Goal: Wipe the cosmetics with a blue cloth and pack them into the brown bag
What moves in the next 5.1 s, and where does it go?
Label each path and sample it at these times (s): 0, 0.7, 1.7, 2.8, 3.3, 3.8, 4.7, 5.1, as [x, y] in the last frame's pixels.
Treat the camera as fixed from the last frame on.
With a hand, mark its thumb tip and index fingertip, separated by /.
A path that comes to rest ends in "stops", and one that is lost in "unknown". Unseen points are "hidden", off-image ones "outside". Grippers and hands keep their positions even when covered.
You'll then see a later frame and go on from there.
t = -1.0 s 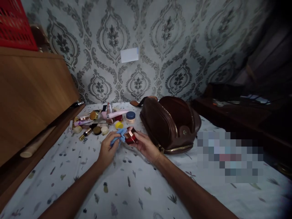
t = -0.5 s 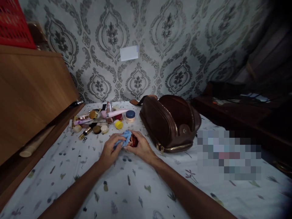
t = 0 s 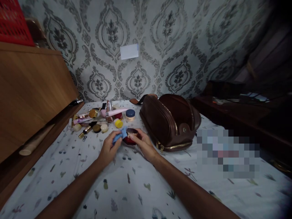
red jar with rose-gold lid: [130, 137] [130, 142] [130, 142] [129, 141] [131, 143] [129, 138] [130, 137] [131, 138]
left hand: [121, 137]/[123, 134] [124, 140]/[125, 133] [123, 142]/[128, 136] [120, 141]/[122, 141] [123, 144]/[129, 139] [119, 141]/[124, 139] [123, 141]/[126, 139] [124, 142]/[128, 140]

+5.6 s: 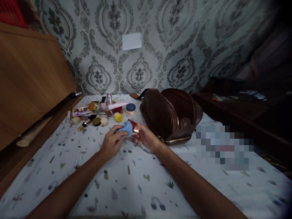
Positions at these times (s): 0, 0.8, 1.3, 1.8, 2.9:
blue cloth: [126, 129] [120, 133] [120, 142] [119, 135] [125, 135]
red jar with rose-gold lid: [134, 129] [130, 129] [128, 127] [132, 129] [146, 115]
left hand: [125, 135]/[128, 135] [126, 135]/[124, 124] [123, 129]/[122, 128] [122, 130]/[121, 126] [126, 127]/[126, 124]
right hand: [135, 121]/[131, 131] [134, 126]/[131, 126] [127, 134]/[132, 126] [127, 135]/[131, 126] [136, 125]/[145, 107]

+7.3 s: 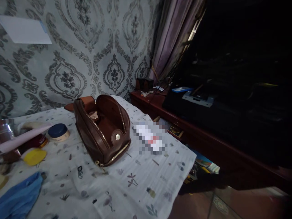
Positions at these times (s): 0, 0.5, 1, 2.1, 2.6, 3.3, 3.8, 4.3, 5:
blue cloth: [19, 198] [19, 198] [19, 198] hidden hidden [7, 173] outside [11, 178] [20, 170]
small yellow-lidded jar: [35, 157] [35, 157] [35, 157] [35, 157] [35, 157] [28, 158] [21, 167] [25, 158] [20, 161]

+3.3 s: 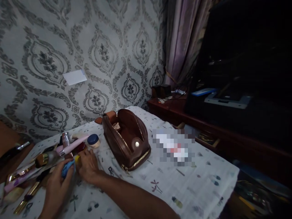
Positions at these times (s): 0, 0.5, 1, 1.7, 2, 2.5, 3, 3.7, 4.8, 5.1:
blue cloth: [68, 168] [64, 171] [69, 172] [73, 168] [73, 168] [74, 166] [74, 168] [72, 167] [74, 172] [74, 177]
red jar with amber-gold lid: [78, 148] [78, 148] [78, 148] [78, 148] [78, 148] [80, 146] [83, 148] [87, 158] [73, 191] [77, 175]
small yellow-lidded jar: [77, 159] [74, 165] [76, 159] [76, 159] [78, 159] [83, 154] stops
left hand: [72, 166]/[72, 162] [66, 167]/[66, 166] [69, 169]/[70, 161] [70, 170]/[72, 160] [70, 170]/[72, 160] [70, 170]/[71, 160] [70, 171]/[73, 160] [68, 170]/[70, 161] [73, 172]/[76, 169] [69, 171]/[79, 166]
right hand: [77, 166]/[77, 156] [70, 173]/[68, 160] [70, 163]/[74, 152] [75, 160]/[76, 153] [82, 153]/[81, 149] [77, 150]/[83, 141] [79, 151]/[84, 144] [82, 164]/[88, 153] [72, 200]/[76, 177] [77, 182]/[83, 167]

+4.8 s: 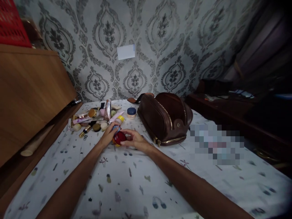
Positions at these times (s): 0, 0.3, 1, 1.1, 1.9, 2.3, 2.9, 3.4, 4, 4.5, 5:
blue cloth: [116, 129] [117, 132] [118, 127] [119, 126] [121, 129] [119, 130] [121, 131] [127, 132] [119, 132] [118, 135] [120, 132]
red jar with amber-gold lid: [120, 138] [126, 129] [127, 129] [126, 128] [127, 130] [129, 131] [127, 132] [130, 130] [125, 131] [124, 130] [130, 131]
right hand: [121, 143]/[119, 132] [127, 132]/[128, 126] [130, 128]/[130, 127] [128, 131]/[128, 127] [129, 133]/[127, 126] [125, 137]/[127, 128] [126, 126]/[127, 127] [128, 127]/[130, 127] [127, 135]/[126, 125] [123, 135]/[126, 128] [125, 135]/[127, 127]

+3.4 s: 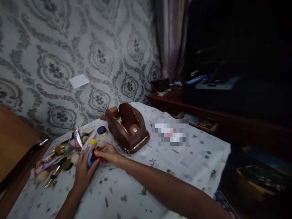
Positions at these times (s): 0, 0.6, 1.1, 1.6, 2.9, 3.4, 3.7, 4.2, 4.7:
blue cloth: [90, 158] [85, 162] [86, 165] [88, 160] [85, 160] [91, 162] [90, 161] [86, 167] [82, 169]
red jar with amber-gold lid: [96, 153] [89, 157] [90, 157] [99, 154] [94, 164] [97, 158] [97, 162] [95, 159] [96, 148]
left hand: [96, 159]/[92, 148] [98, 161]/[94, 153] [97, 162]/[96, 162] [92, 160]/[94, 150] [87, 156]/[91, 153] [97, 162]/[96, 153] [92, 160]/[93, 155] [87, 167]/[89, 159] [85, 146]/[87, 142]
right hand: [91, 152]/[99, 149] [91, 161]/[92, 150] [88, 163]/[93, 153] [95, 160]/[96, 150] [98, 169]/[89, 160] [96, 167]/[95, 155] [93, 172]/[93, 157] [91, 170]/[94, 156] [89, 156]/[94, 146]

